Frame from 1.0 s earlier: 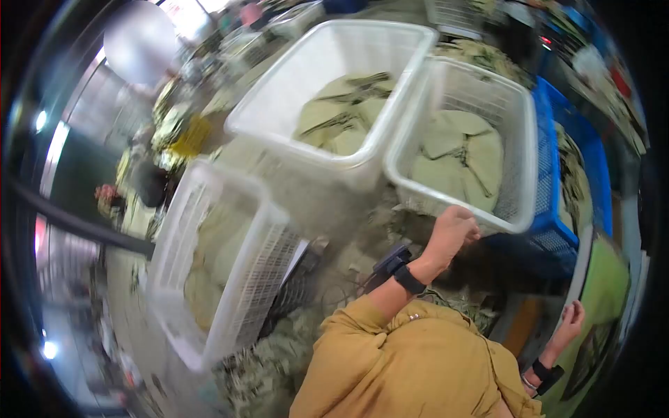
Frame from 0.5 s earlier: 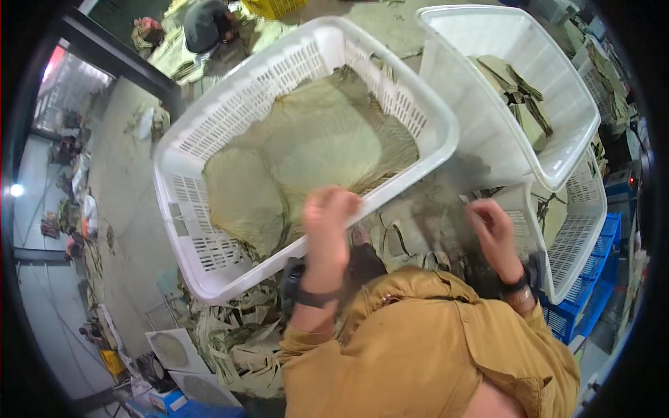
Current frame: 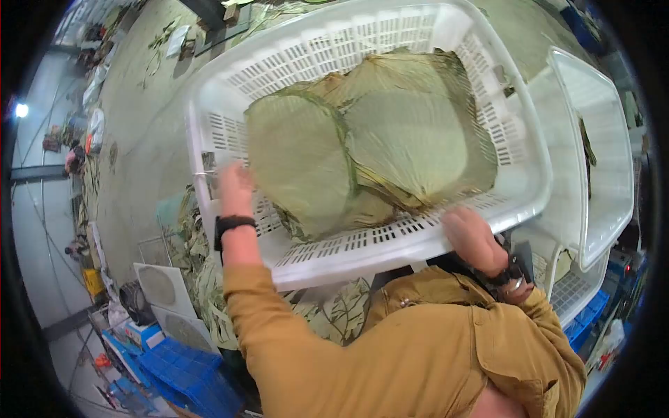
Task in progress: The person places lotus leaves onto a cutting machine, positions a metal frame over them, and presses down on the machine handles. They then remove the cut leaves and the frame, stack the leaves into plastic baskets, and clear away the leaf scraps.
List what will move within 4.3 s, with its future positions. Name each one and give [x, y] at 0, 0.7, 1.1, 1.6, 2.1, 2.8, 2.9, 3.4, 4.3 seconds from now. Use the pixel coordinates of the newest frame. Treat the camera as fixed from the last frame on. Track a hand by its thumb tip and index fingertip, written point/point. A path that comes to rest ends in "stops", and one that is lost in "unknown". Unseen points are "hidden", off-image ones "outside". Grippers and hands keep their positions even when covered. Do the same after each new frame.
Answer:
folded lotus leaf with green edge: [299, 162] [294, 158] [323, 56] [507, 108] [477, 153] [495, 130] [557, 114] hidden hidden
folded pale lotus leaf: hidden hidden [282, 151] [282, 151] [302, 150] [301, 41] [452, 57] [576, 383] hidden
left hand: [238, 162]/[243, 164] [261, 170]/[263, 170] [347, 141]/[322, 110] [534, 241]/[566, 237] [281, 161]/[272, 169] [371, 103]/[368, 96] [471, 176]/[487, 150] [517, 399]/[529, 406] unknown
right hand: [449, 228]/[447, 218] [446, 222]/[444, 216] [462, 195]/[455, 173] [567, 190]/[560, 180] [526, 195]/[523, 193] [503, 187]/[511, 169] [515, 194]/[518, 178] [529, 412]/[544, 402] unknown

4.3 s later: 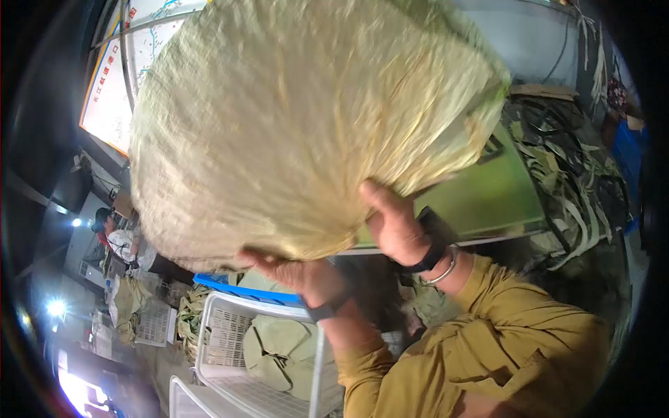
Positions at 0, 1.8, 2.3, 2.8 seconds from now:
folded pale lotus leaf: [298, 125] hidden hidden [388, 198]
black fan-shaped metal cutting frame: hidden [612, 197] [622, 202] [631, 207]

